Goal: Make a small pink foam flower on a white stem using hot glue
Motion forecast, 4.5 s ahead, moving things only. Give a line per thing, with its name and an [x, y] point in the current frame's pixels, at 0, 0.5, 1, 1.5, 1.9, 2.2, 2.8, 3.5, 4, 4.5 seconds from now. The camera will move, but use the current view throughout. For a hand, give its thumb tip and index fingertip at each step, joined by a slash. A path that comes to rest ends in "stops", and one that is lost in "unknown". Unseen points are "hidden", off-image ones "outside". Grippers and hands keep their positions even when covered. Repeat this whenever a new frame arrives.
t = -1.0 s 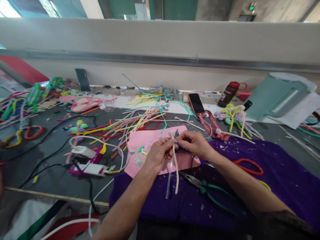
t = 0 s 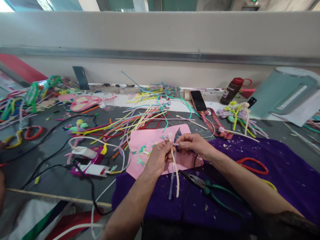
white stem with pink flower: [174, 163] [176, 162] [174, 170] [176, 168] [176, 162] [177, 166] [175, 171] [171, 169] [173, 170] [174, 171]
left hand: [174, 142]/[174, 149] [176, 145]/[176, 151] [178, 149]/[177, 152] [176, 145]/[176, 151] [175, 144]/[177, 148] [176, 144]/[178, 151] [177, 147]/[176, 154] [174, 145]/[177, 148] [177, 146]/[176, 154] [178, 148]/[177, 153]
right hand: [179, 144]/[177, 145] [177, 148]/[178, 149] [181, 152]/[181, 152] [179, 148]/[178, 148] [180, 143]/[182, 143] [178, 144]/[179, 144] [179, 145]/[181, 147] [185, 140]/[187, 142] [184, 142]/[186, 144] [183, 142]/[185, 145]

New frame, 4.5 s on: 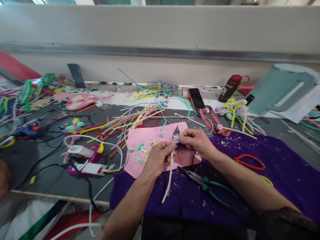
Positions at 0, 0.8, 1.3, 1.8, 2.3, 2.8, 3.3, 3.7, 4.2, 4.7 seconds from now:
white stem with pink flower: [171, 168] [171, 167] [170, 168] [171, 164] [171, 162] [171, 162] [170, 165] [173, 161] [176, 160] [178, 161]
left hand: [176, 145]/[174, 151] [177, 146]/[174, 150] [175, 145]/[173, 150] [173, 144]/[171, 149] [173, 146]/[171, 149] [174, 146]/[172, 150] [170, 143]/[169, 147] [171, 143]/[169, 146] [172, 145]/[171, 146] [169, 143]/[171, 146]
right hand: [180, 139]/[182, 142] [180, 141]/[181, 144] [179, 139]/[180, 143] [176, 143]/[178, 146] [175, 144]/[176, 145] [176, 142]/[178, 145] [177, 141]/[177, 146] [172, 147]/[175, 151] [171, 148]/[175, 154] [172, 148]/[176, 153]

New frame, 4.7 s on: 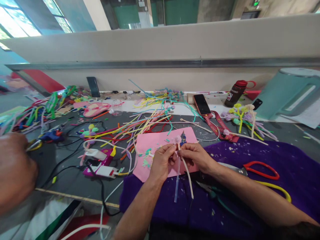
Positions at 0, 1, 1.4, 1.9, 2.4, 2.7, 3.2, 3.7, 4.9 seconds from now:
white stem with pink flower: [186, 165] [185, 165] [183, 167] [178, 169] [179, 168] [178, 167] [178, 172] [167, 174] [167, 176]
left hand: [176, 147]/[178, 151] [176, 147]/[175, 149] [179, 149]/[178, 152] [178, 153]/[180, 152] stops
right hand: [179, 152]/[183, 158] [180, 151]/[182, 156] [177, 152]/[181, 159] [182, 151]/[180, 143] [186, 144]/[186, 146] [186, 141]/[188, 144] [189, 138]/[190, 141] [188, 143]/[188, 144] [188, 146]/[186, 148]

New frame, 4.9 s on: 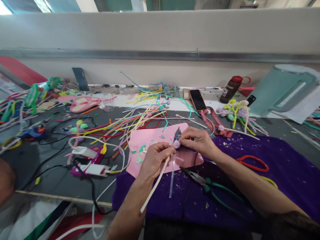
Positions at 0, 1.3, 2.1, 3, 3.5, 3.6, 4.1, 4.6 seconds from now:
white stem with pink flower: [162, 173] [166, 177] [165, 178] [167, 178] [166, 178] [167, 178] [166, 176] [168, 172]
left hand: [175, 149]/[174, 151] [181, 155]/[179, 157] [181, 156]/[180, 158] [180, 157]/[181, 158] [180, 157]/[182, 159] [180, 158]/[183, 159] [181, 157]/[182, 157] [173, 148]/[173, 145]
right hand: [183, 142]/[181, 144] [184, 145]/[185, 146] [183, 145]/[183, 148] [186, 148]/[183, 148] [186, 149]/[185, 150] [186, 149]/[185, 150] [187, 147]/[186, 148] [181, 142]/[183, 147]

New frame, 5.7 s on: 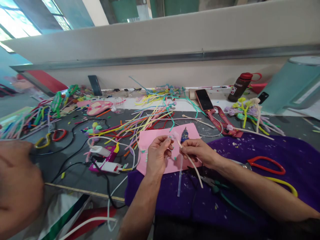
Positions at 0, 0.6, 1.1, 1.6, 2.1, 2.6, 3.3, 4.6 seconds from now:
white stem with pink flower: [188, 156] [191, 161] [193, 160] [195, 156] [189, 159] [188, 161] [180, 167] [170, 169]
left hand: [171, 140]/[169, 139] [172, 140]/[171, 143] [166, 138]/[166, 143] [178, 147]/[179, 146] [177, 143]/[179, 142] [177, 143]/[179, 145] [187, 151]/[184, 157] [172, 142]/[175, 144]
right hand: [182, 151]/[184, 154] [182, 152]/[184, 157] [184, 149]/[184, 154] [186, 146]/[186, 150] [182, 150]/[185, 155] [180, 153]/[184, 158] [190, 145]/[185, 143] [189, 139]/[189, 140]

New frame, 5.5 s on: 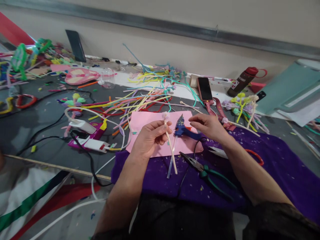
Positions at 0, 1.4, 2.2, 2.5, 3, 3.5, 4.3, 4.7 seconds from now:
white stem with pink flower: [170, 142] [164, 139] [163, 139] [163, 139] [162, 139] [163, 139] [159, 137] [159, 138]
blue hot glue gun: [182, 130] [203, 127] [195, 125] [194, 125] [190, 127] [190, 127] [189, 128] [183, 132]
left hand: [168, 127]/[170, 125] [159, 122]/[162, 121] [162, 123]/[164, 126] [162, 123]/[164, 126] [161, 123]/[163, 125] [161, 124]/[163, 125] [156, 119]/[159, 119] [156, 120]/[159, 120]
right hand: [191, 124]/[188, 123] [207, 139]/[194, 139] [199, 137]/[195, 146] [198, 138]/[196, 146] [195, 139]/[195, 147] [195, 138]/[194, 145] [195, 137]/[192, 126] [188, 137]/[188, 130]

